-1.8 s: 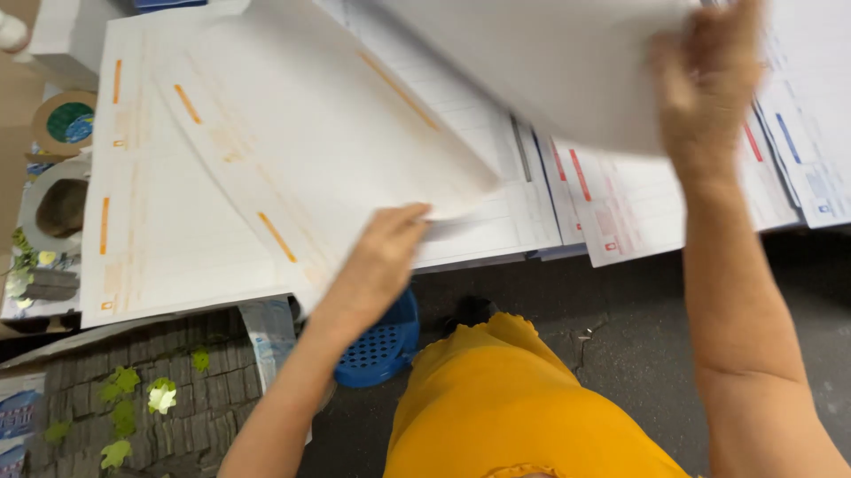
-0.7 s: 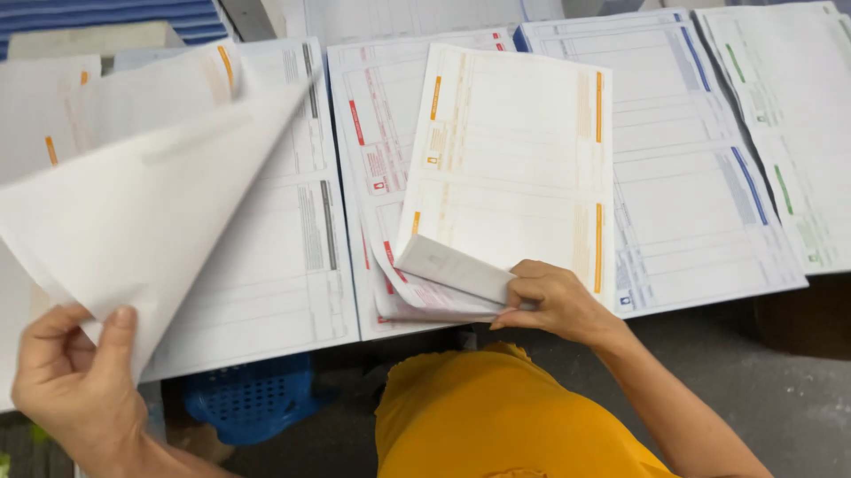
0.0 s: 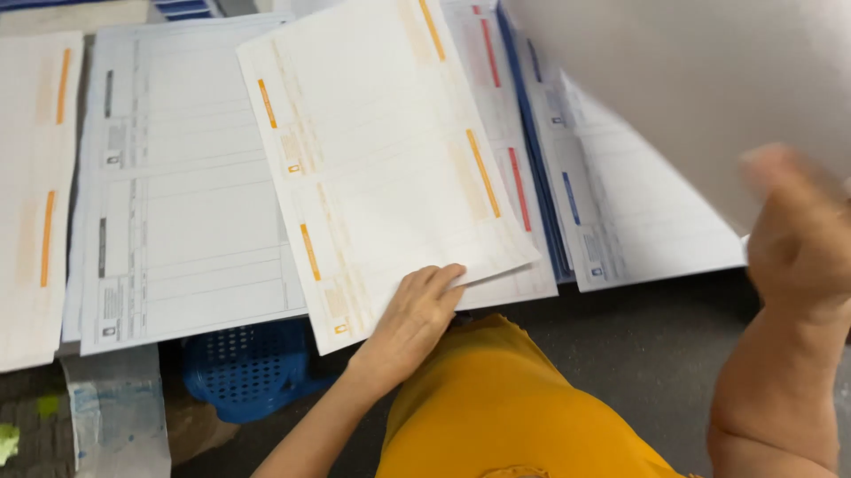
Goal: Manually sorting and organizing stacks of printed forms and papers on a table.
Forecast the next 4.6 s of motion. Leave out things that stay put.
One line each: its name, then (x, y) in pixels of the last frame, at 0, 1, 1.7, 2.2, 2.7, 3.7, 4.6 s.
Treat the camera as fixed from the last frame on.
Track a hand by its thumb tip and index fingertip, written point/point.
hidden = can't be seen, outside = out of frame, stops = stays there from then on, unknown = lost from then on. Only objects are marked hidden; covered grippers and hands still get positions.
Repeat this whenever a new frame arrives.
set of printed forms with orange top sheet: (691, 93) (679, 130) (734, 114) (671, 120) outside outside outside
set of printed forms with orange top sheet: (379, 173) (413, 129) (620, 92) (639, 62) (675, 142) (708, 56) (837, 153)
left hand: (450, 316)/(459, 290) (403, 231)/(406, 210) (631, 223)/(654, 181) (650, 169)/(668, 126) (714, 289)/(721, 259) (697, 189)/(708, 167) outside
right hand: (683, 175)/(717, 160) (709, 279)/(709, 273) (791, 150)/(773, 139) (717, 166)/(696, 180) outside outside outside

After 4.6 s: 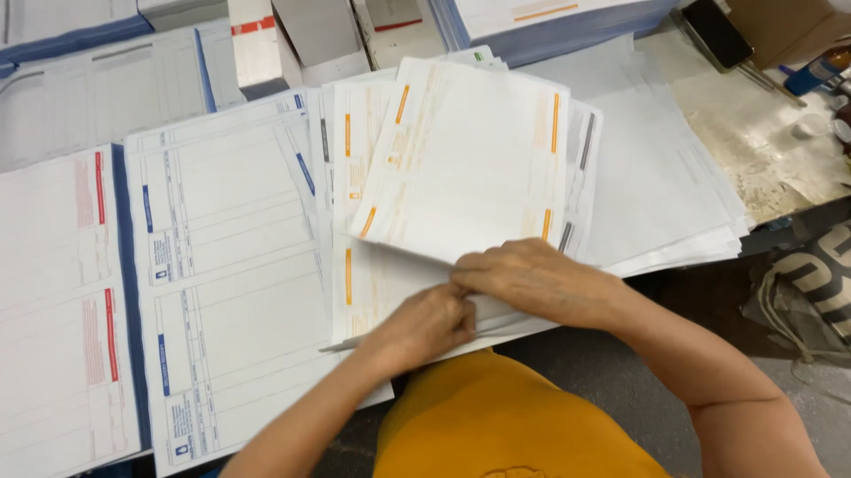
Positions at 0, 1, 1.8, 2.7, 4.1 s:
set of printed forms with orange top sheet: (392, 279) (412, 46) (419, 102) (611, 168) hidden
left hand: (469, 329)/(462, 328) (221, 112)/(87, 62) (255, 131)/(172, 80) (319, 191)/(305, 164) (37, 460)/(39, 433)

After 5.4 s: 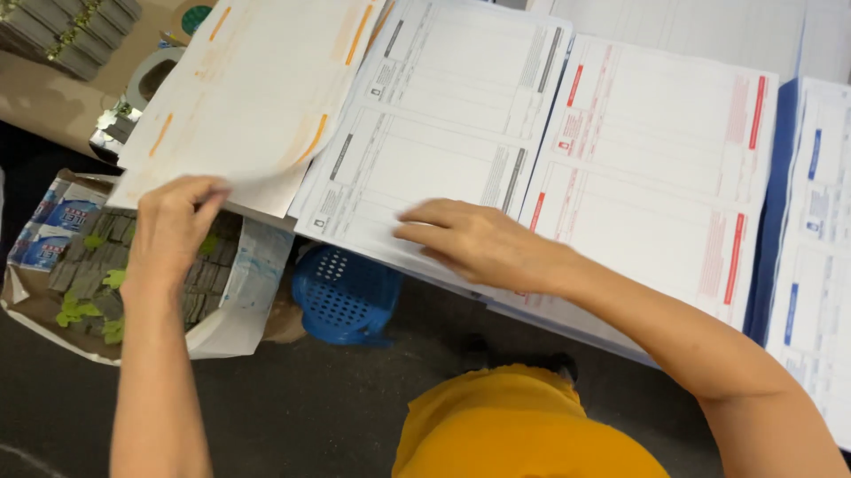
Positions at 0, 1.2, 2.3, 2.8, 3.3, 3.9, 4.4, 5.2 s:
set of printed forms with orange top sheet: (253, 100) (427, 139) (581, 161) (620, 148) (622, 173) (831, 166) outside outside
set of printed forms with orange top sheet: hidden (238, 115) (238, 92) (363, 124) (404, 139) (410, 121) (582, 187) (592, 159)
left hand: (238, 213)/(233, 201) (207, 209)/(200, 200) (168, 161)/(158, 164) (394, 257)/(394, 242) (377, 244)/(364, 238) (380, 198)/(360, 201) (628, 336)/(632, 313) (590, 274)/(587, 264)
right hand: (415, 259)/(395, 235) (444, 260)/(451, 255) (621, 325)/(630, 297) (613, 328)/(626, 307) (649, 316)/(648, 305) outside outside outside

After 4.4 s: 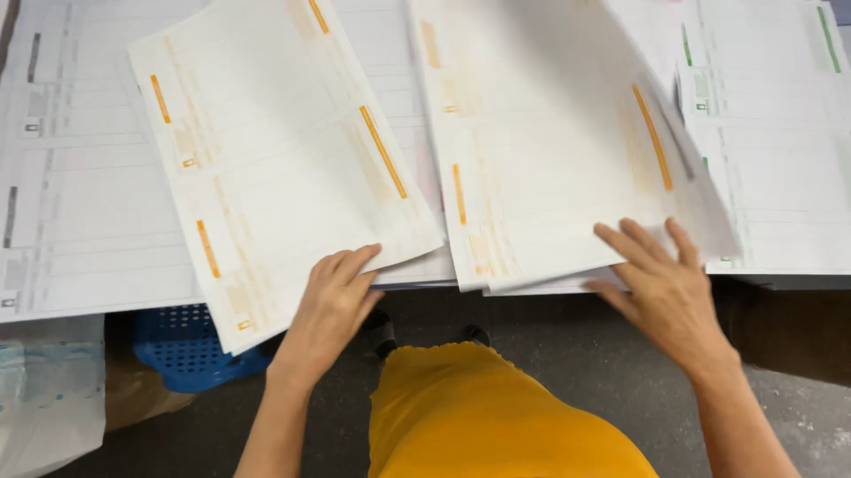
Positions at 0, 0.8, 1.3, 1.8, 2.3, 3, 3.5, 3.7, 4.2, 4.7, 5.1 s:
set of printed forms with orange top sheet: (558, 139) (584, 127) (583, 120) (729, 57) (637, 109) (595, 154) (596, 158) (614, 161) outside (781, 136) (793, 160)
set of printed forms with orange top sheet: (279, 166) (292, 135) (289, 133) (292, 139) (271, 133) (291, 103) (356, 108) (407, 128) (551, 186) (555, 167) (536, 169)
left hand: (377, 293)/(375, 271) (334, 246)/(332, 237) (326, 242)/(318, 235) (324, 233)/(323, 235) (298, 241)/(295, 219) (280, 215)/(250, 172) (381, 223)/(380, 181) (453, 238)/(474, 214) (620, 324)/(618, 294) (602, 300)/(602, 285) (578, 282)/(565, 282)
right hand: (603, 266)/(610, 259) (600, 272)/(594, 266) (626, 261)/(612, 250) (821, 149)/(793, 146) (634, 258)/(617, 235) (599, 298)/(606, 289) (610, 290)/(626, 286) (655, 216)/(655, 200) outside (789, 298)/(786, 278) (777, 299)/(770, 282)

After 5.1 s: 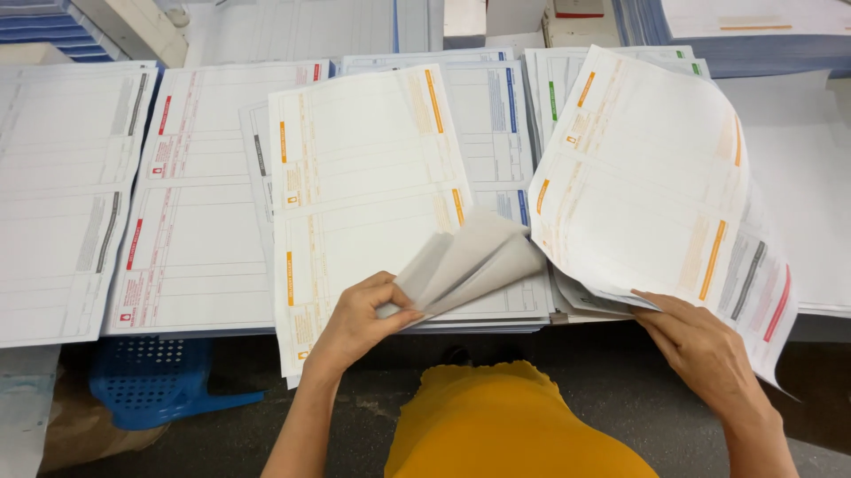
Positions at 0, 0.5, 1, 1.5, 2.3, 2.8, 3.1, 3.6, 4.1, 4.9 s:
set of printed forms with orange top sheet: (645, 186) (662, 168) (678, 163) (737, 33) (661, 99) hidden hidden hidden hidden hidden
set of printed forms with orange top sheet: (372, 206) (359, 177) (411, 188) (558, 227) (516, 212) (603, 112) (668, 37) (674, 59) (659, 37) (691, 118)
left hand: (419, 313)/(412, 314) (354, 283)/(342, 273) (497, 274)/(524, 247) (635, 310)/(629, 306) (668, 238)/(654, 231) (528, 60)/(451, 7) (503, 22)/outside (503, 33)/(492, 5) (470, 3)/outside (487, 224)/(468, 195)
right hand: (645, 327)/(641, 310) (671, 304)/(674, 299) (727, 233)/(730, 217) (720, 152)/(666, 149) (710, 208)/(679, 175) unknown

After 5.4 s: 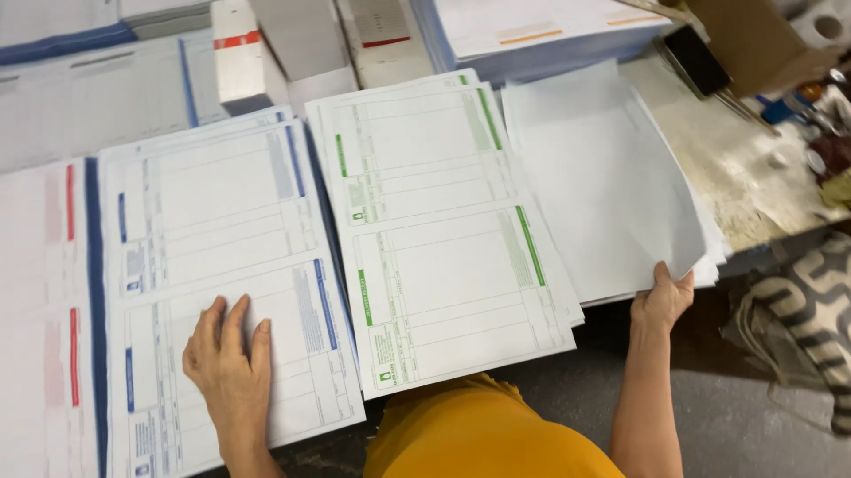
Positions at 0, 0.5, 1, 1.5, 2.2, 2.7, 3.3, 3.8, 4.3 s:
left hand: (265, 327)/(244, 306) (247, 343)/(213, 319) (62, 475)/(61, 454) (358, 393)/(371, 381) (512, 294)/(518, 283) (515, 279)/(523, 270) (507, 280)/(512, 253) outside/(285, 450) outside
right hand: (659, 263)/(679, 248) (568, 233)/(565, 209) (384, 288)/(396, 291) (632, 270)/(636, 258) (781, 172)/(771, 178) unknown

